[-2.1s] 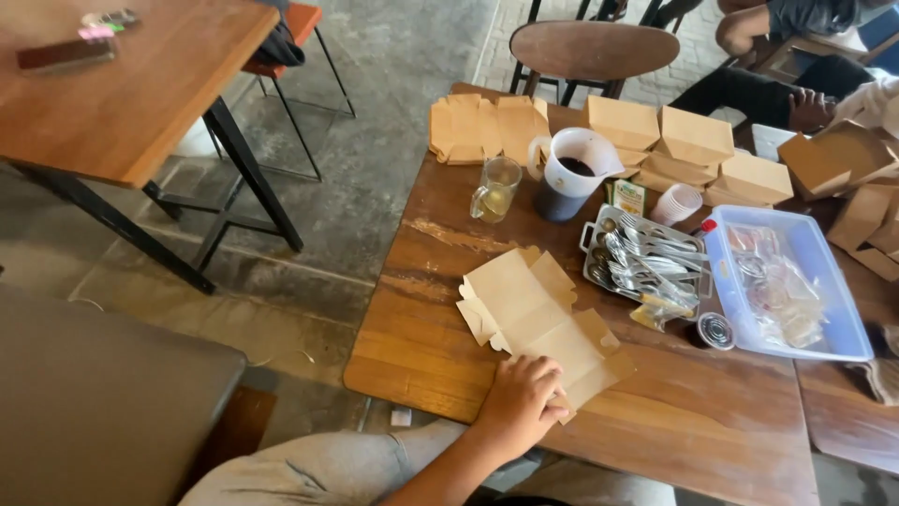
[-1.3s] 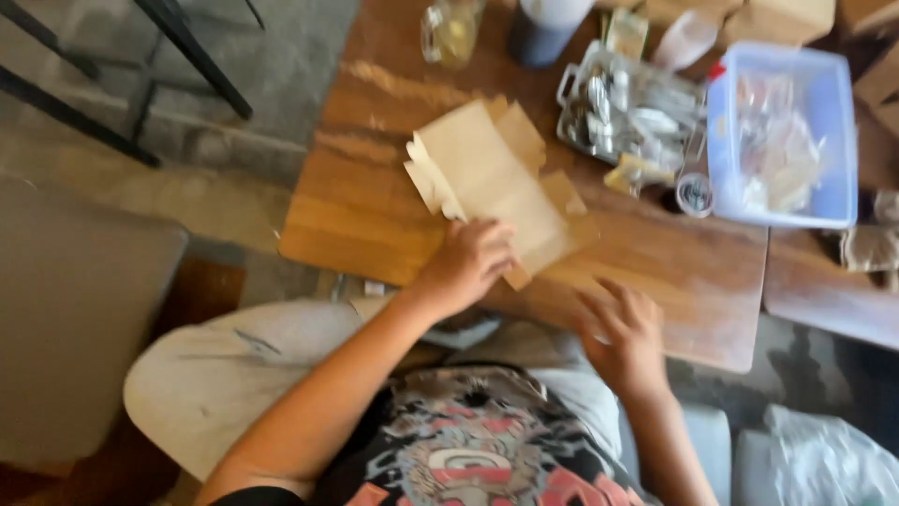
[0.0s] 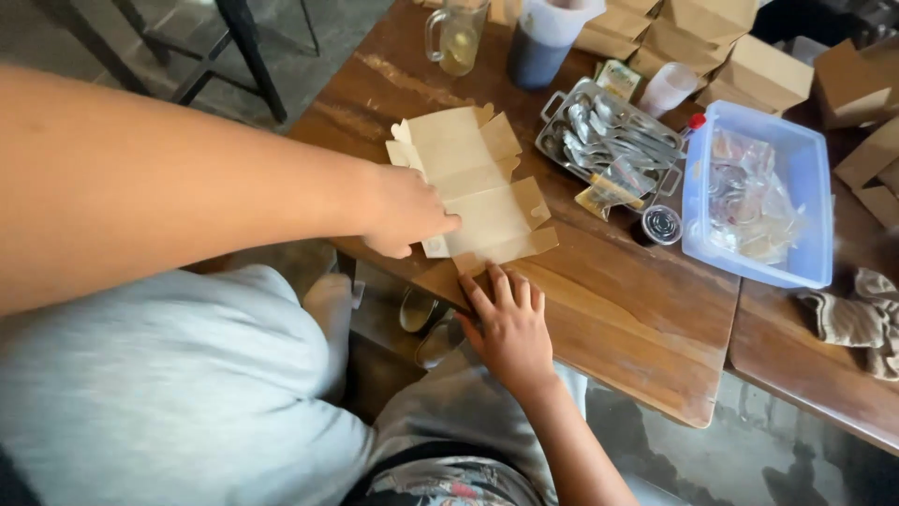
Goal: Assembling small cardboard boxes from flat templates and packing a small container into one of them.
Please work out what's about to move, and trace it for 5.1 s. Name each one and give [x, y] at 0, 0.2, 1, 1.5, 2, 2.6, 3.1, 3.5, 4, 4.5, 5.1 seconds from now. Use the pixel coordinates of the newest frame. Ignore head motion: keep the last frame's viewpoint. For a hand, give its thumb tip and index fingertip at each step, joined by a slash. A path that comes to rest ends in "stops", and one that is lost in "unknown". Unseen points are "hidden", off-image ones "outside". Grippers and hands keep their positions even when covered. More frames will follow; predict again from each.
left hand: [416, 238]/[444, 219] [417, 182]/[423, 156] [435, 231]/[443, 213] [446, 241]/[446, 217] [445, 243]/[447, 218] [441, 254]/[448, 220] [441, 249]/[444, 220] [442, 249]/[444, 219] [442, 251]/[443, 221] [451, 250]/[448, 224] [449, 240]/[442, 234]
right hand: [462, 314]/[468, 275] [456, 312]/[463, 274] [445, 307]/[458, 267] [440, 308]/[454, 268] [448, 297]/[460, 265] [525, 249]/[533, 240] [514, 276]/[519, 252] [510, 270]/[522, 242] [515, 278]/[523, 250] [522, 234]/[519, 233] [523, 226]/[525, 231]

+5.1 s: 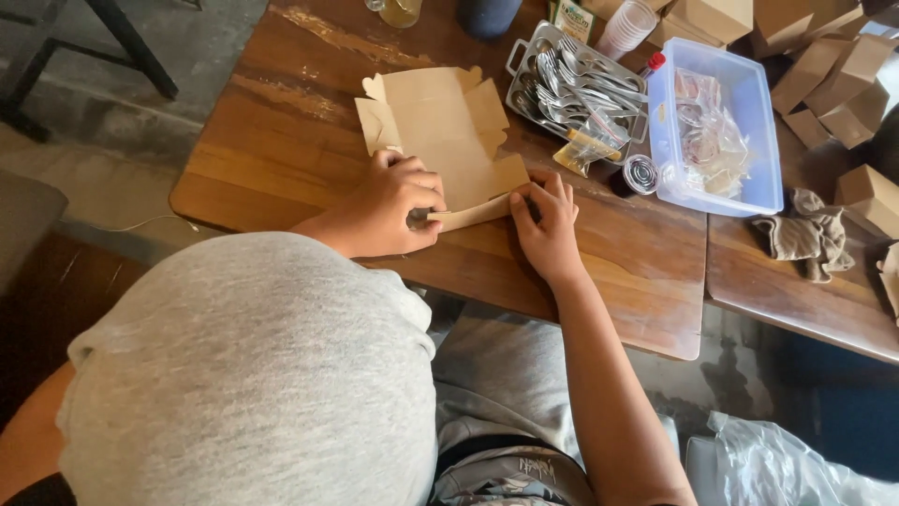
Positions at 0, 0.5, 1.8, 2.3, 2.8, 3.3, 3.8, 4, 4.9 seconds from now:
flat brown cardboard box template: [444, 148] [444, 151] [365, 180] [367, 181] [364, 181] [369, 181] stops
left hand: [439, 225]/[431, 220] [432, 221]/[431, 215] [438, 235]/[445, 173] [438, 236]/[443, 174] [439, 233]/[445, 162] [435, 216]/[443, 202] [431, 243]/[439, 205] [424, 224]/[439, 193] [422, 210]/[436, 193]
right hand: [514, 198]/[516, 202] [500, 211]/[505, 209] [455, 247]/[452, 206] [456, 193]/[458, 156] [459, 257]/[455, 213] [462, 263]/[461, 217] [467, 254]/[490, 229] [448, 273]/[454, 243] [462, 203]/[452, 193]

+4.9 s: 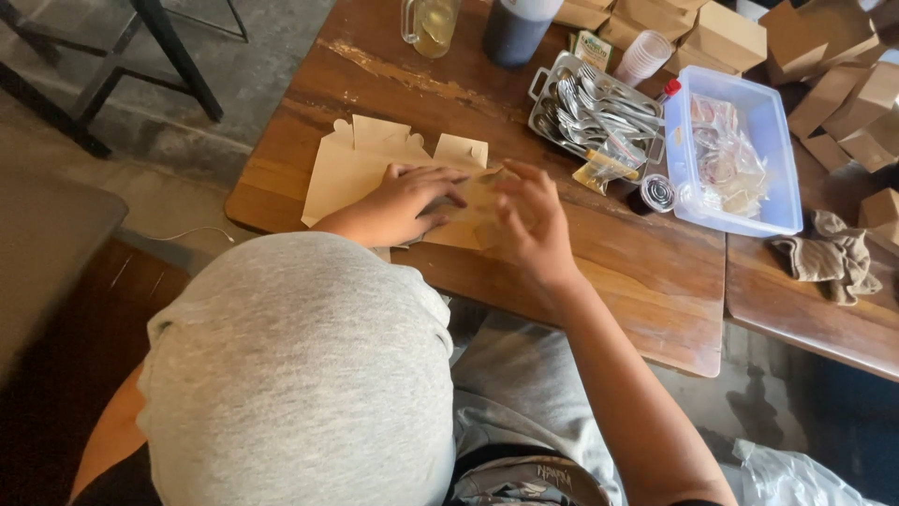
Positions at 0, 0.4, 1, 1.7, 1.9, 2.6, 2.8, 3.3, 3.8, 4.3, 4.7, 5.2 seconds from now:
flat brown cardboard box template: [405, 186] [405, 186] [406, 185] [428, 189] [430, 188] [426, 191] [423, 191] [422, 192] [424, 192] [415, 176] [413, 166] [409, 165]
left hand: [449, 217]/[462, 201] [450, 229]/[462, 203] [428, 218]/[430, 197] [422, 253]/[429, 185] [426, 237]/[449, 169] [451, 238]/[470, 208] [451, 240]/[471, 206] [451, 240]/[466, 207] [449, 258]/[464, 208] [446, 246]/[431, 248] [440, 243]/[431, 235] [435, 243]/[443, 221]
right hand: [487, 209]/[479, 200] [477, 176]/[483, 143] [473, 230]/[474, 216] [508, 218]/[505, 212] [494, 233]/[485, 212] [476, 285]/[507, 210] [468, 261]/[494, 192] [472, 271]/[494, 205] [522, 260]/[502, 230] [494, 228]/[494, 228] [483, 208]/[494, 205] [440, 240]/[487, 187]

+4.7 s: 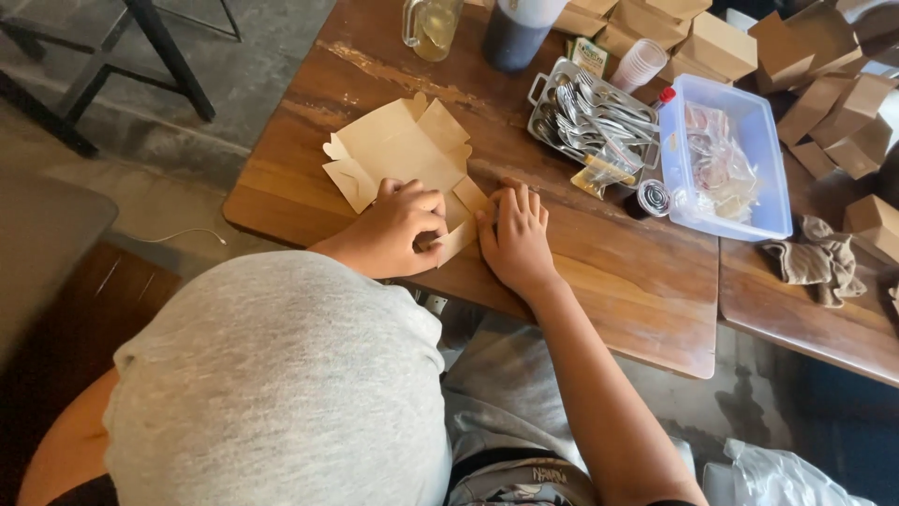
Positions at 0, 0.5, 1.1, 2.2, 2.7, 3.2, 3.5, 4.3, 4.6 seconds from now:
flat brown cardboard box template: [412, 174] [408, 174] [409, 178] [410, 180] [409, 179] [449, 200] [457, 214] [457, 200] [454, 199]
left hand: [439, 251]/[430, 243] [434, 251]/[442, 229] [431, 254]/[435, 232] [437, 258]/[437, 229] [431, 256]/[434, 217] [401, 243]/[402, 234] [396, 237]/[408, 233] [418, 226]/[411, 215] [415, 228]/[429, 214]
right hand: [481, 216]/[491, 214] [439, 249]/[485, 196] [485, 211]/[518, 183] [490, 209]/[514, 187] [454, 248]/[472, 209] [471, 278]/[475, 254] [455, 319]/[457, 265] [488, 193]/[486, 191] [466, 213]/[475, 207]

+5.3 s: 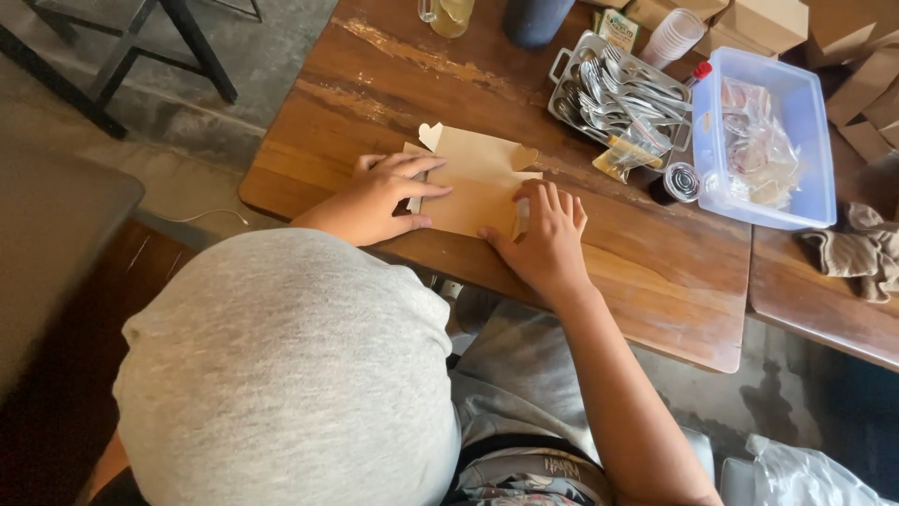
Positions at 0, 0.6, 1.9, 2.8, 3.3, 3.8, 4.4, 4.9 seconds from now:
flat brown cardboard box template: [469, 183] [468, 179] [474, 180] [483, 190] [486, 192] [467, 182] stops
left hand: [430, 224]/[444, 196] [424, 225]/[442, 192] [422, 224]/[437, 153] [407, 211]/[409, 216] [414, 221]/[412, 216] [419, 229]/[432, 205] [432, 229]/[459, 182] [432, 227]/[460, 182]
right hand: [483, 236]/[518, 205] [463, 228]/[491, 182] [492, 244]/[525, 168] [501, 276]/[509, 262] [494, 255]/[517, 217] [496, 219]/[507, 190] [500, 226]/[501, 200] [500, 211]/[504, 185]

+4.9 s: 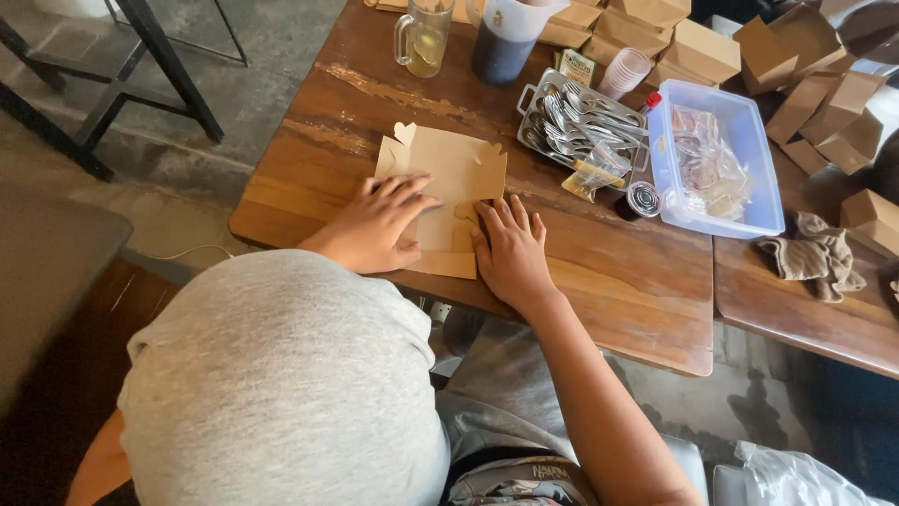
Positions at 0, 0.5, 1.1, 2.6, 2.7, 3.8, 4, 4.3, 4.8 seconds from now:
left hand: [411, 250]/[436, 207] [413, 250]/[437, 206] [409, 255]/[408, 177] [405, 247]/[406, 192] [407, 246]/[408, 193] [411, 256]/[414, 201] [418, 251]/[420, 196] [406, 257]/[413, 202] [411, 250]/[408, 193]
right hand: [475, 232]/[477, 208] [483, 254]/[477, 227] [479, 230]/[475, 207] stops

